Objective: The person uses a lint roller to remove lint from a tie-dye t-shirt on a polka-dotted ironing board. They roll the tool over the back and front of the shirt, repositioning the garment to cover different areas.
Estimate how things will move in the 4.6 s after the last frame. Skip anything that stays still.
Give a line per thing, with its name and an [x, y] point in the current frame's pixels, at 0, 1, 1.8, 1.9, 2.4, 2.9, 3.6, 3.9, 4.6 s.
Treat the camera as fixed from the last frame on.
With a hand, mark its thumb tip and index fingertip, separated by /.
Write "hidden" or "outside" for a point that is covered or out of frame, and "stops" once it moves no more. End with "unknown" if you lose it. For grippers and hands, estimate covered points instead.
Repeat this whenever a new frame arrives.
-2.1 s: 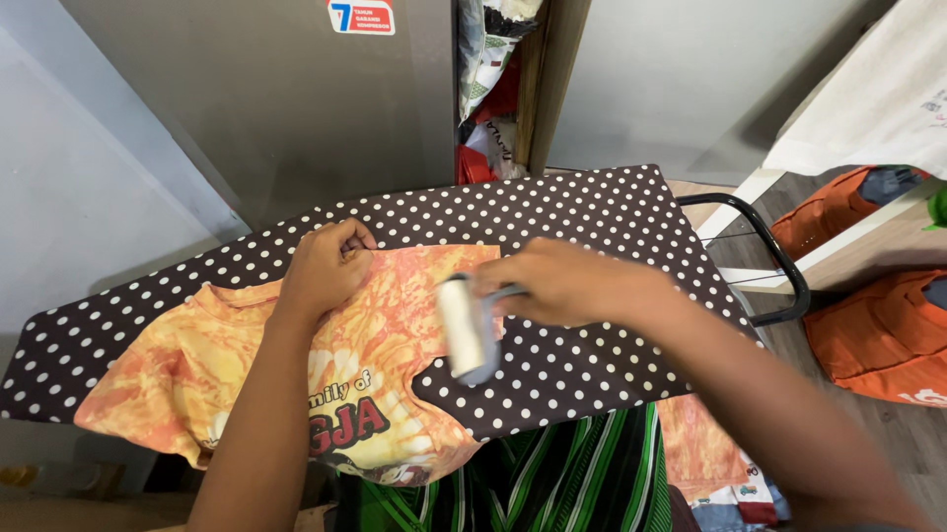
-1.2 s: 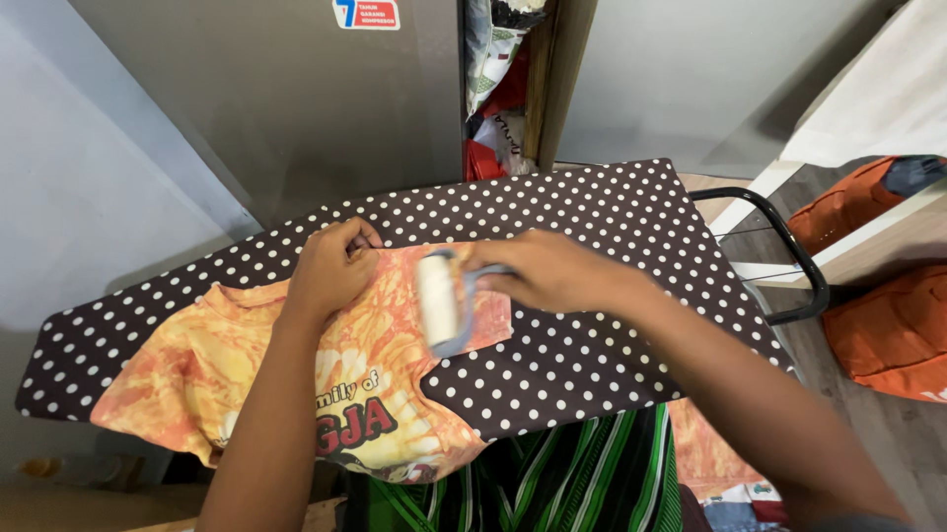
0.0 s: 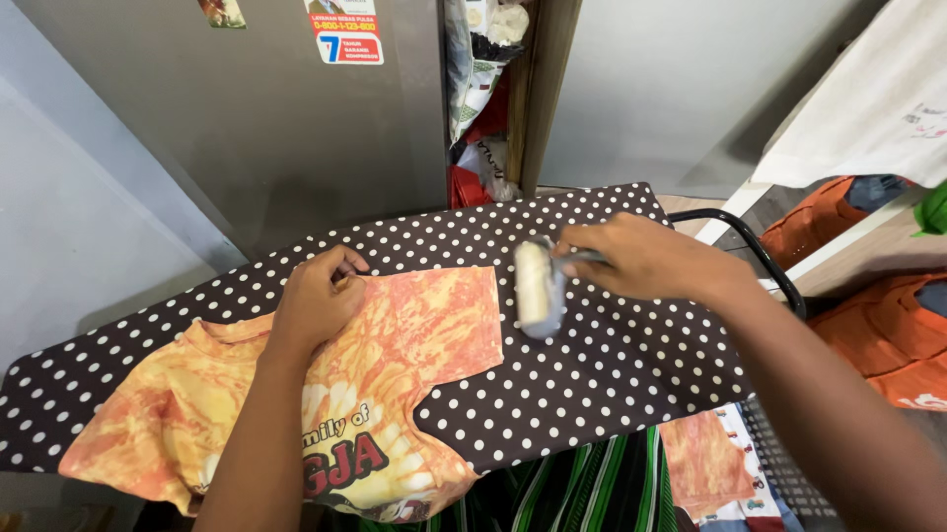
gray-handled lint roller: [545, 285] [408, 283] [415, 286] [476, 281] [488, 361] [522, 346] [544, 314] [409, 305] [375, 299]
left hand: [357, 282]/[358, 270] [355, 279]/[357, 270] [362, 269]/[358, 273] [367, 268]/[358, 275] [373, 272]/[355, 278] [360, 286]/[356, 279] [353, 284]/[353, 277] stops
right hand: [568, 274]/[556, 261] [429, 270]/[424, 257] [442, 275]/[434, 258] [492, 272]/[482, 256] [497, 335]/[477, 315] [528, 325]/[514, 308] [564, 299]/[549, 285] [438, 294]/[428, 273] [428, 280]/[418, 262]

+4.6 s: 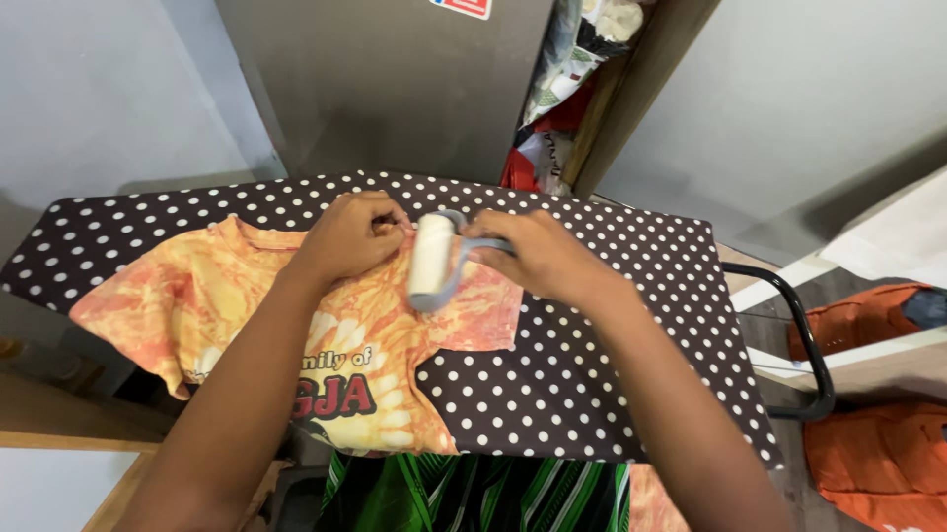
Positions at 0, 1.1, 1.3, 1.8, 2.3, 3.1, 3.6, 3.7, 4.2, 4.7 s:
gray-handled lint roller: [444, 259] [648, 296] [647, 291] [668, 303] stops
orange tie-dye t-shirt: [314, 337] [329, 348] [330, 343] [405, 328] [496, 200] [478, 193] [438, 63] [417, 33] [337, 272] [337, 287]
left hand: [401, 235]/[403, 225] [419, 270]/[404, 248] [437, 245]/[413, 239] [424, 94]/[433, 114] outside outside outside outside [103, 296]/[87, 326] [438, 400]/[443, 364]
right hand: [475, 259]/[471, 238] [684, 316]/[687, 290] [684, 309]/[709, 273] [526, 373]/[534, 328] [398, 360]/[446, 268] [577, 207]/[572, 188] [656, 34]/[670, 16] outside [508, 345]/[504, 316] [551, 339]/[558, 310]

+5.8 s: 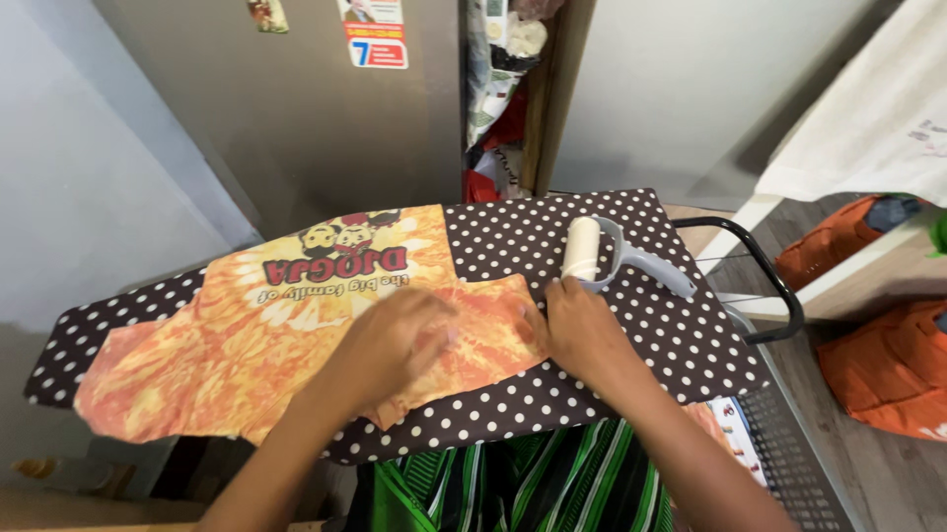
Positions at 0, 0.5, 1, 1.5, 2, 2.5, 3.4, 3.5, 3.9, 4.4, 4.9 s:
gray-handled lint roller: [605, 254] [605, 254] [605, 254] [605, 254] [605, 254] [605, 254] [605, 254] [605, 254] [602, 248] [491, 352] [522, 341]
left hand: [453, 336]/[448, 323] [508, 281]/[496, 272] [508, 270]/[503, 251] [507, 269]/[500, 242] [496, 339]/[489, 289] [507, 363]/[485, 280] [504, 382]/[486, 287] [506, 386]/[488, 289] [506, 387]/[487, 286] [435, 325]/[424, 295] [422, 332]/[416, 302]
right hand: [523, 302]/[551, 295] [535, 337]/[551, 323] [535, 341]/[541, 318] [533, 349]/[534, 316] [540, 341]/[543, 302] [493, 326]/[505, 284] [484, 329]/[502, 281] [500, 325]/[518, 279] [639, 234]/[647, 248] [517, 334]/[527, 322] [542, 326]/[556, 315]

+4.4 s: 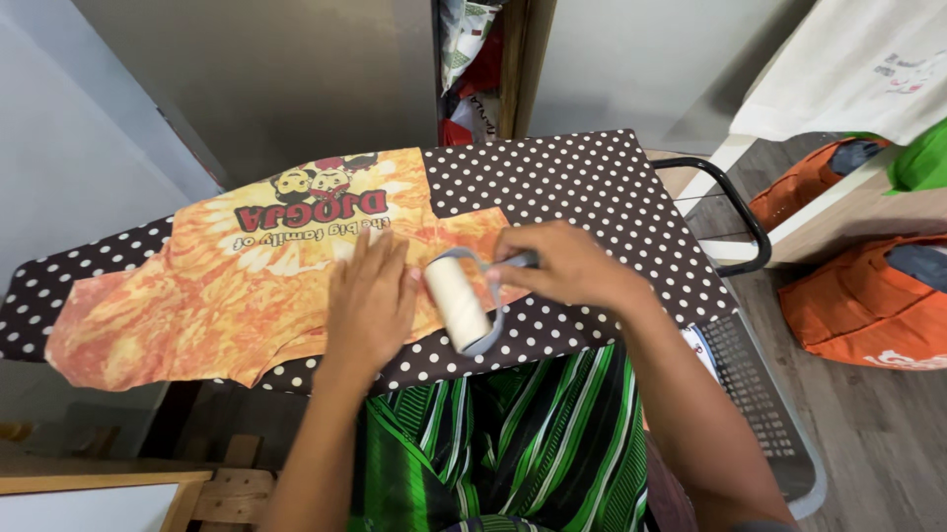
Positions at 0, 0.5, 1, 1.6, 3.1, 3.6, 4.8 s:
gray-handled lint roller: [472, 296] [503, 284] [570, 268] [518, 245] [501, 217] [493, 215] [434, 222]
right hand: [498, 276]/[508, 265] [522, 268]/[536, 257] [588, 251]/[608, 246] [531, 231]/[553, 223] [506, 204]/[527, 192] [500, 201]/[523, 191] [450, 209]/[475, 200]

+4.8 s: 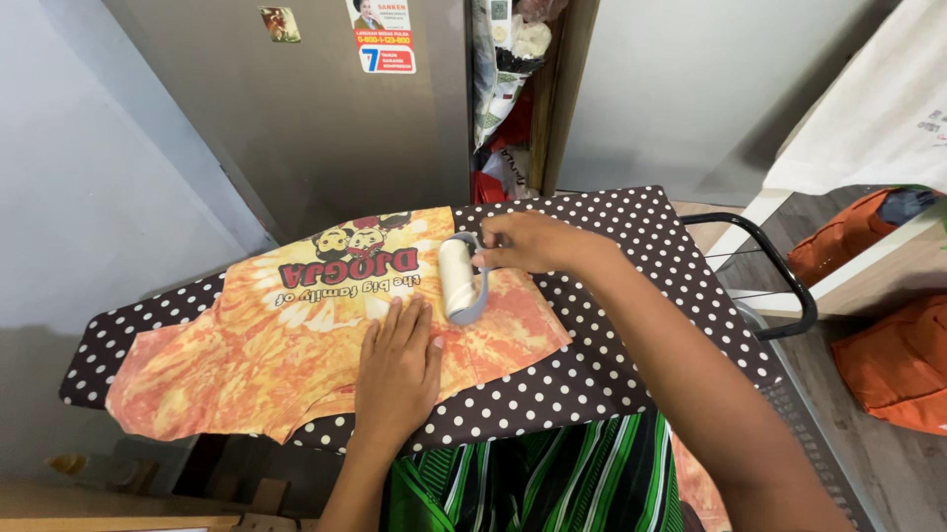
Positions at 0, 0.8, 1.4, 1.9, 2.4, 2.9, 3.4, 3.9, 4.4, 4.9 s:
gray-handled lint roller: [465, 276] [521, 267] [523, 265] [525, 270] [532, 351] [503, 295] [491, 272] [524, 346] [512, 321] [490, 281]
right hand: [480, 264]/[504, 255] [529, 253]/[554, 249] [532, 253]/[556, 248] [537, 259]/[556, 255] [548, 371]/[557, 348] [521, 329]/[528, 316] [508, 300]/[517, 290] [543, 381]/[551, 362] [530, 365]/[536, 341] [503, 314]/[512, 303]

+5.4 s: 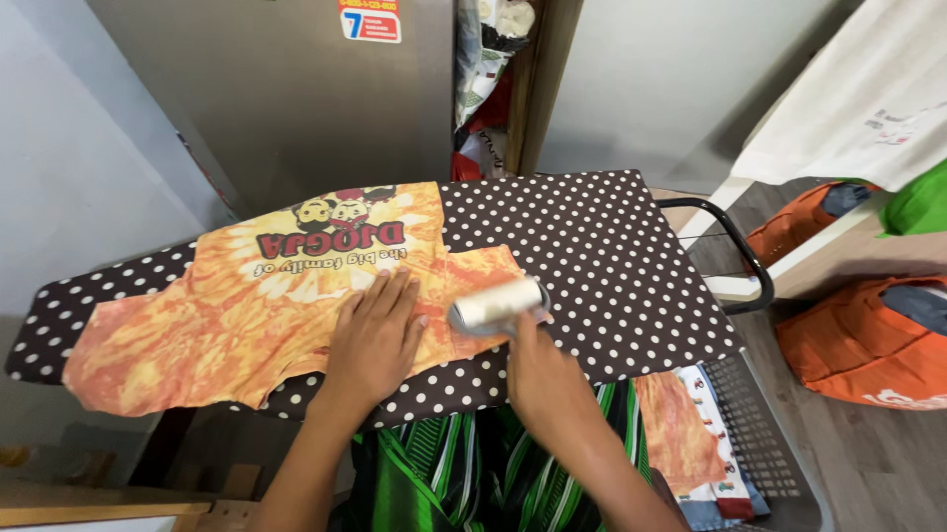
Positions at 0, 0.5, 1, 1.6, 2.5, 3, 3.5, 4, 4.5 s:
gray-handled lint roller: [500, 310] [534, 374] [475, 282] [463, 257] [462, 248] [472, 259] [535, 347] [477, 263] [567, 289]
right hand: [517, 349]/[527, 325] [559, 414]/[571, 384] [491, 321]/[502, 295] [481, 280]/[487, 274] [482, 272]/[491, 261] [496, 287]/[502, 274] [556, 372]/[562, 347] [497, 283]/[505, 267] [605, 298]/[603, 289]

